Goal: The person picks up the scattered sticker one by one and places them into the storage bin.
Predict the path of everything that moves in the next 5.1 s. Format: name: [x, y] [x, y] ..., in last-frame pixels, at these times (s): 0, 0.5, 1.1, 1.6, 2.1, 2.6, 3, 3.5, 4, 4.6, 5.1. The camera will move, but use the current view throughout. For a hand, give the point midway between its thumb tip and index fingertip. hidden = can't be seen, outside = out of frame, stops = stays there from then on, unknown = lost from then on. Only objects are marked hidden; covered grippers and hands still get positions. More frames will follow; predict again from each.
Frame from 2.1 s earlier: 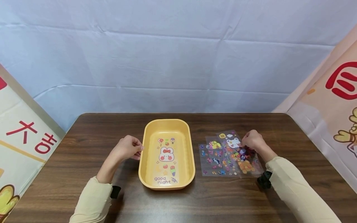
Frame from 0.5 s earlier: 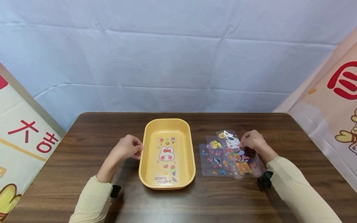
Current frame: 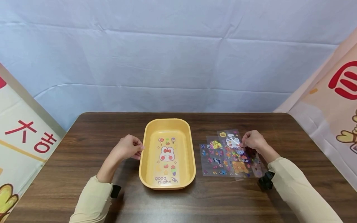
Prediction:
clear sticker sheet with white and brown bears: [236, 154] [236, 153] [236, 153] [235, 152] [234, 150] [234, 146] [233, 143] [232, 139] [230, 136] [225, 135] hidden
right hand: [247, 144] [246, 144] [246, 144] [246, 143] [247, 139] [246, 136] [247, 133] [247, 130] [245, 127] [241, 125] unknown

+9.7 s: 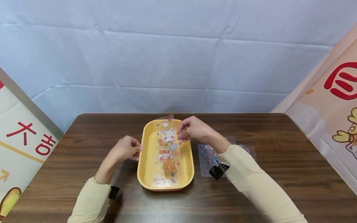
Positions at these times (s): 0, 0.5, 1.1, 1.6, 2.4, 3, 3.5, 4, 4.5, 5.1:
clear sticker sheet with white and brown bears: [168, 147] [164, 161] stops
right hand: [181, 136] [180, 138] [184, 136] [190, 134] [200, 133] [208, 133] [215, 132] [225, 132] [233, 135] [243, 142]

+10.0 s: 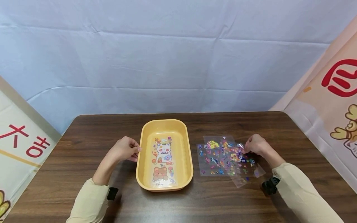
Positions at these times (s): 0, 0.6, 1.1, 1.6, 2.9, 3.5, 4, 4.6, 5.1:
clear sheet of small colorful stickers: [243, 164] [242, 166] [242, 166] [237, 165] [229, 156] [227, 151] [226, 148] [224, 145] [221, 141]
right hand: [248, 151] [248, 151] [249, 150] [249, 150] [247, 143] [247, 137] [246, 133] [244, 130] [242, 127]

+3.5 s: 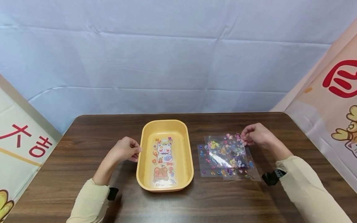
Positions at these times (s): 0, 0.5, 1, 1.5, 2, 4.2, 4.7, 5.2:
clear sheet of small colorful stickers: [228, 152] [227, 148] [224, 145] [221, 142] [217, 139] [202, 131] [194, 133] [184, 138]
right hand: [247, 137] [247, 134] [245, 130] [242, 127] [238, 124] [220, 116] [212, 119] [204, 122]

